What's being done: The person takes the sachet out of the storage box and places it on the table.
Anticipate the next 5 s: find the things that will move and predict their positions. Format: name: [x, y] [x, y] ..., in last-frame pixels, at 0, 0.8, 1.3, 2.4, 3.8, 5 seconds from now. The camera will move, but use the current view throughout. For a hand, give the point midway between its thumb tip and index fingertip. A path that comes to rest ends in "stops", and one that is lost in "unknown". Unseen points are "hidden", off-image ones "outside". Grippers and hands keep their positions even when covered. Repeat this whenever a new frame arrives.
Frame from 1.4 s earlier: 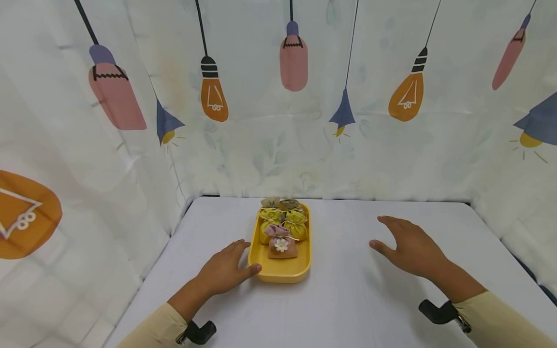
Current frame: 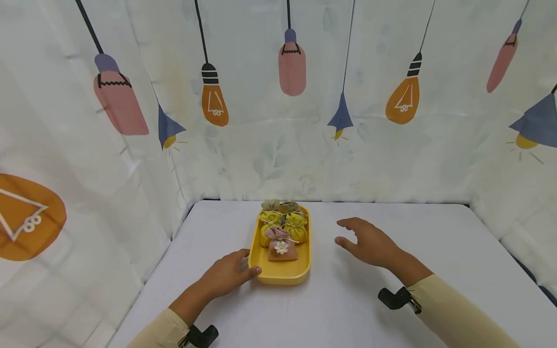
right hand: [329, 235] [317, 233] [310, 233] [293, 234] [280, 236] [276, 242]

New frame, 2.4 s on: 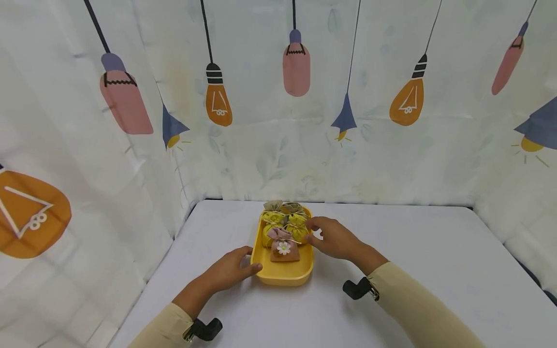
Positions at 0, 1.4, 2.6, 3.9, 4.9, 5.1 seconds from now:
pink sachet with white flower: [284, 247] [284, 247] [284, 251] [304, 235] [337, 232] [342, 231]
right hand: [296, 235] [283, 237] [279, 243] [298, 223] [332, 219] [339, 218]

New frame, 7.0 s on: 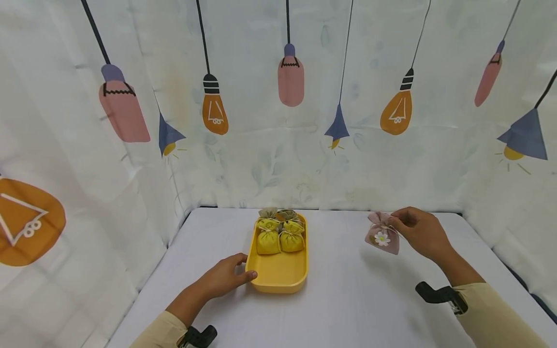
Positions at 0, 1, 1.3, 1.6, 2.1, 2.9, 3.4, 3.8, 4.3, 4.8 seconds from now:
pink sachet with white flower: [382, 236] [395, 254] stops
right hand: [384, 221] [400, 225] [393, 226] [383, 226] [368, 225] [349, 229] [340, 229] [335, 230] [329, 231] [322, 232]

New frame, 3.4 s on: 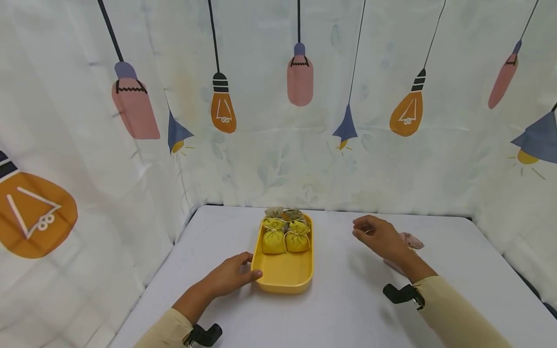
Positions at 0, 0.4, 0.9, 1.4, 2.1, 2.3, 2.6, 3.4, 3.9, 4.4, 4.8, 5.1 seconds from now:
right hand: [347, 230] [341, 231] [335, 232] [328, 232] [318, 234] [315, 234] [311, 234] [302, 234] [298, 233] [295, 234] [294, 233] [297, 227]

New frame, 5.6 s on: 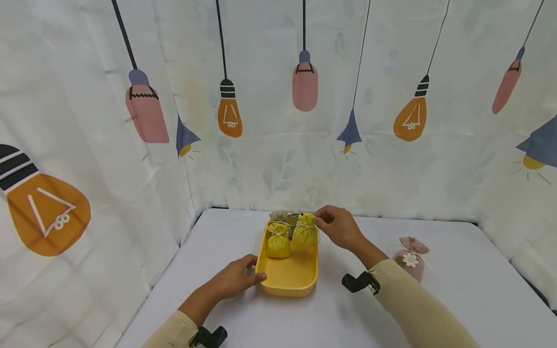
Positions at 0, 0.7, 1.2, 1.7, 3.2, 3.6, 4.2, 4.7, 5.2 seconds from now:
yellow drawstring sachet: [305, 233] [331, 232] [343, 232] [353, 232] [376, 238] [377, 240] [375, 252] stops
right hand: [306, 222] [328, 220] [342, 219] [354, 220] [376, 226] [376, 227] [369, 227] [354, 228] [340, 228]

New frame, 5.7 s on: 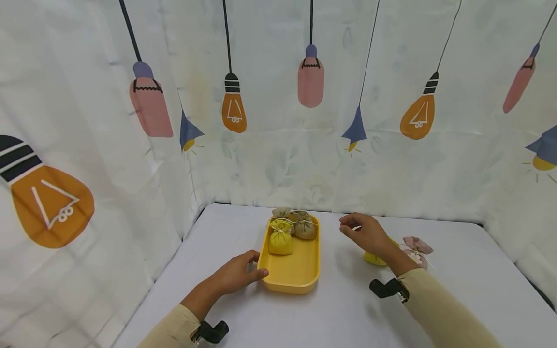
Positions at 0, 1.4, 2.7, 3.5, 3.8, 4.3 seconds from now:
right hand: [333, 228] [311, 226] [296, 228] [289, 228] [285, 229] [282, 230]

